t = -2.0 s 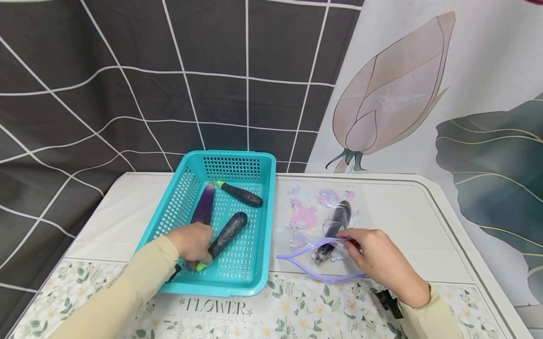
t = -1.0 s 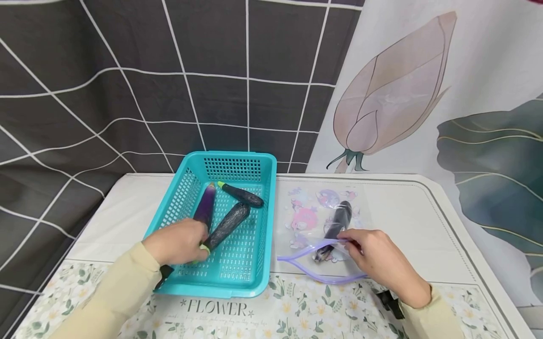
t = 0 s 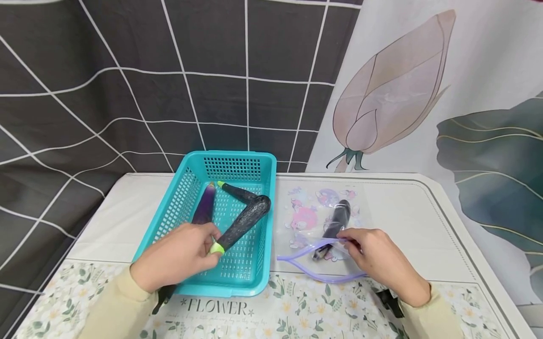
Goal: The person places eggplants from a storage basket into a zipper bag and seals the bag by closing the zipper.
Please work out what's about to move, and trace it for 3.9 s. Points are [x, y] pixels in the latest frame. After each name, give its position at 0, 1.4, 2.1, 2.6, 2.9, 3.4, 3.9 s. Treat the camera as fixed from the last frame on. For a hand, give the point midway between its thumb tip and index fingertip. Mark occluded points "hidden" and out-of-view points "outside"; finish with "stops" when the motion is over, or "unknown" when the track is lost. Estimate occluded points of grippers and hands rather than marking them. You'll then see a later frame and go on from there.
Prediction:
dark eggplant with green stem: [242, 224] [266, 250] [280, 265] [291, 274] [296, 276] [304, 284] [308, 282]
left hand: [223, 249] [242, 278] [257, 293] [269, 305] [272, 310] [280, 322] [283, 323]

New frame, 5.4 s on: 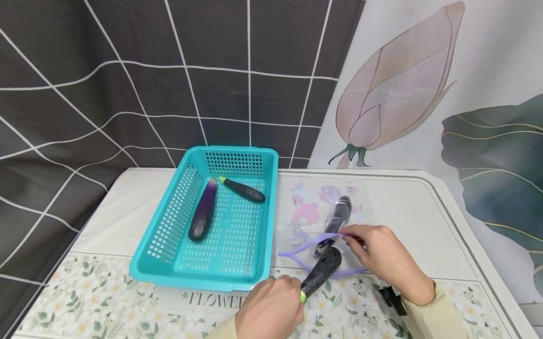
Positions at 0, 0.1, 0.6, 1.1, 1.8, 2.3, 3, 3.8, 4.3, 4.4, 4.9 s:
dark eggplant with green stem: [321, 272] [321, 272] [325, 270] [329, 267] [330, 262] [332, 259] [333, 256] [334, 254] stops
left hand: [299, 304] [299, 303] [302, 296] [306, 289] [308, 286] [309, 283] [312, 279] [315, 275] [317, 274] stops

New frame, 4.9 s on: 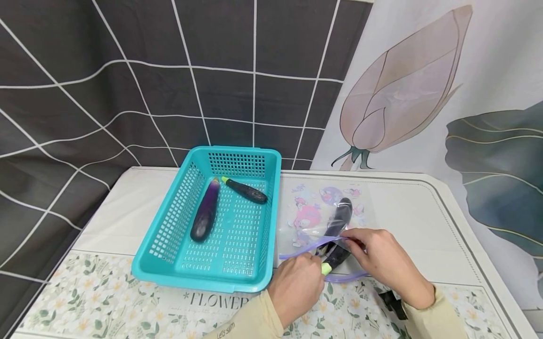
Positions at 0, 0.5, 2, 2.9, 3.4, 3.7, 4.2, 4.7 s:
dark eggplant with green stem: [339, 254] [339, 253] [343, 249] [345, 245] [346, 244] [346, 244] stops
left hand: [321, 274] [322, 274] [327, 266] [330, 266] [332, 268] [331, 270] [330, 272] [329, 276]

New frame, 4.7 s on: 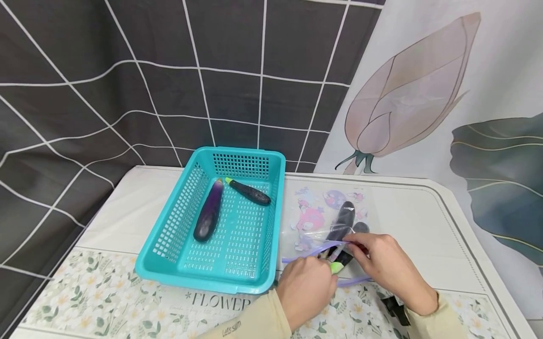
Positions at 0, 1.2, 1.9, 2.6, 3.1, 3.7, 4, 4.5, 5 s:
left hand: [332, 280] [299, 265] [267, 242] [245, 221] [233, 205] [231, 194] [230, 191] [235, 188] [235, 186]

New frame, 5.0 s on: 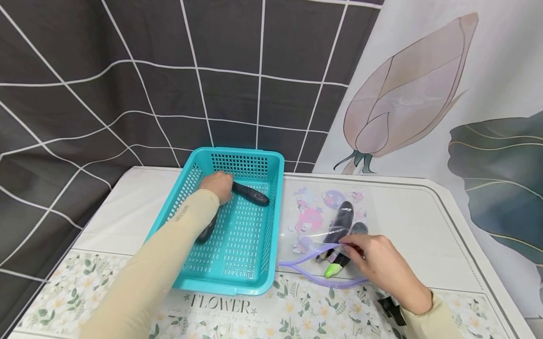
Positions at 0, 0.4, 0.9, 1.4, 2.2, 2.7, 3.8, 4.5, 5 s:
left hand: [233, 187] [234, 185] [232, 190] [229, 192] [228, 188] [229, 187] [227, 194] [225, 201] [225, 205]

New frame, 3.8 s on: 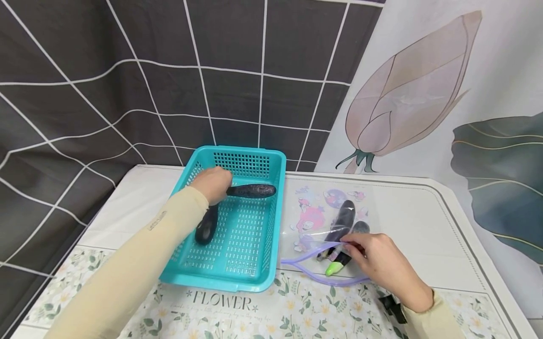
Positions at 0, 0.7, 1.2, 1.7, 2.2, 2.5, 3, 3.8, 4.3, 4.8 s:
dark eggplant with green stem: [249, 191] [248, 195] [249, 199] [248, 198] [247, 200] [248, 205] [255, 215] [268, 229] [280, 244] [289, 254]
left hand: [229, 192] [227, 199] [227, 204] [226, 209] [225, 218] [226, 226] [234, 239] [248, 259] [257, 275] [264, 279]

